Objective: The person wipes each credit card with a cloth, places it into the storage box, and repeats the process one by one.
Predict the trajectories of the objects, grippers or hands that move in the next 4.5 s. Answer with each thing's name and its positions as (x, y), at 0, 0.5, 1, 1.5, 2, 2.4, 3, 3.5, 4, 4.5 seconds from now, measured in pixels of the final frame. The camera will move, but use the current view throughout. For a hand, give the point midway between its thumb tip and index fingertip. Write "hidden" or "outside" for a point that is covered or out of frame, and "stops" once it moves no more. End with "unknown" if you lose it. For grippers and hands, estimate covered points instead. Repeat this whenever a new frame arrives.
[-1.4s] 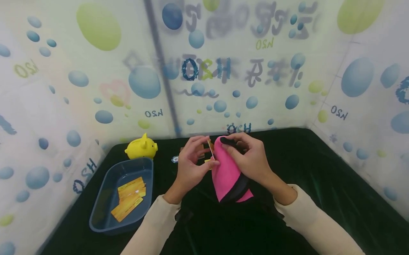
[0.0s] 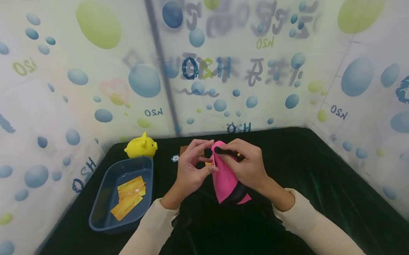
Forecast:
pink and black cloth: (228, 177) (228, 177) (230, 177) (231, 176) (232, 174) (234, 173) stops
left hand: (213, 154) (215, 155) (217, 157) (217, 156) (216, 156) (214, 155) (210, 152) (204, 148) (206, 152) (202, 148)
right hand: (216, 152) (217, 151) (219, 150) (221, 149) (223, 146) (225, 144) (227, 144) (226, 146) (228, 145) (229, 146)

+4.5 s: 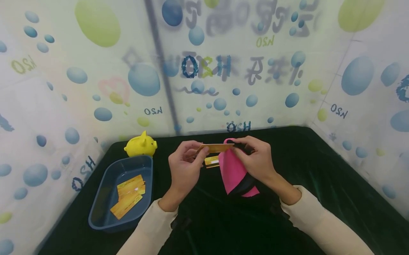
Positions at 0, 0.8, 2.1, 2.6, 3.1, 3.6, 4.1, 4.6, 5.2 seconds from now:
pink and black cloth: (236, 171) (238, 170) (239, 171) (238, 172) (238, 173) (234, 175) (231, 178) (230, 182) (226, 182)
gold credit card: (215, 148) (213, 145) (216, 145) (210, 148) (210, 148) (214, 153) (216, 153) (217, 158) (212, 156)
left hand: (202, 147) (199, 142) (206, 147) (201, 148) (205, 149) (212, 152) (214, 153) (216, 158) (211, 157)
right hand: (229, 145) (231, 142) (233, 145) (234, 145) (233, 147) (227, 150) (223, 156) (221, 161) (215, 158)

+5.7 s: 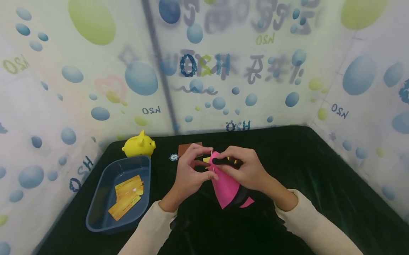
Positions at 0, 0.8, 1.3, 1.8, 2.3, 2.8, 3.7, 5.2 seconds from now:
pink and black cloth: (228, 185) (229, 183) (230, 184) (232, 187) (234, 187) (237, 182) stops
gold credit card: (212, 164) (213, 162) (214, 161) (217, 163) (219, 164) (222, 163) (220, 166) (178, 156)
left hand: (211, 162) (213, 163) (214, 163) (217, 166) (219, 168) (221, 167) (212, 175) (172, 159)
right hand: (213, 163) (214, 161) (215, 159) (218, 158) (220, 157) (223, 153) (223, 153) (226, 154)

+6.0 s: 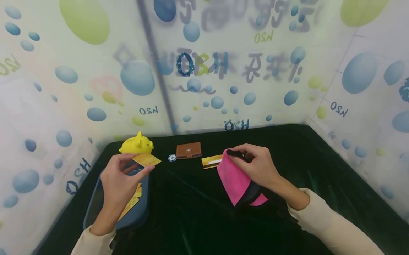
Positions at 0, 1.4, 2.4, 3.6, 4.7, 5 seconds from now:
pink and black cloth: (238, 181) (239, 181) (245, 180) stops
gold credit card: (146, 160) (124, 217) stops
left hand: (138, 161) (143, 161) (193, 160) (203, 158) (202, 163) (202, 164)
right hand: (227, 155) (228, 155) (238, 153) stops

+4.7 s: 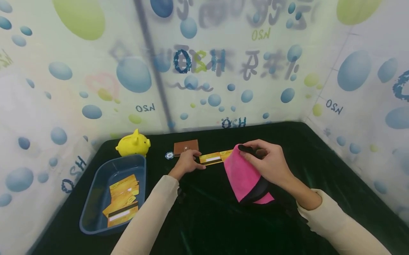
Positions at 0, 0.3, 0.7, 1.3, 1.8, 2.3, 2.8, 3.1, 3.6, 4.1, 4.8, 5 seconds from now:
pink and black cloth: (245, 177) (244, 177) (245, 178) (244, 179) (243, 179) (241, 180) (240, 184) (239, 184) (235, 186) (233, 190) stops
gold credit card: (211, 159) (210, 159) (210, 160) (211, 152) (213, 156) (213, 156) (216, 158) (216, 159) (215, 160) (215, 165) (214, 168) (214, 168)
left hand: (200, 160) (200, 161) (199, 162) (201, 153) (206, 154) (209, 155) (213, 158) (215, 159) (214, 160) (214, 164) (215, 168) (216, 169)
right hand: (239, 151) (239, 151) (238, 152) (237, 153) (236, 154) (234, 155) (232, 158) (229, 160) (224, 163) (220, 167) (218, 165) (218, 163)

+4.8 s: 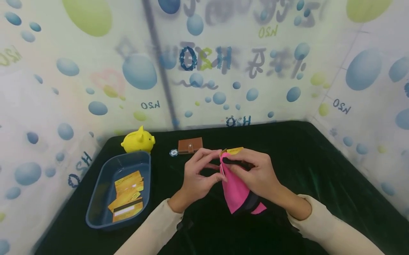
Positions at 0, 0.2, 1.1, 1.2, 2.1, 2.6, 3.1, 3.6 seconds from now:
pink and black cloth: (237, 188) (237, 188) (243, 191) (243, 191) (245, 188) (247, 185) stops
left hand: (221, 165) (222, 167) (224, 171) (224, 172) (225, 175) (222, 176) (218, 172) (214, 164)
right hand: (223, 162) (224, 161) (227, 160) (227, 160) (230, 158) (233, 155) (236, 152) (237, 151)

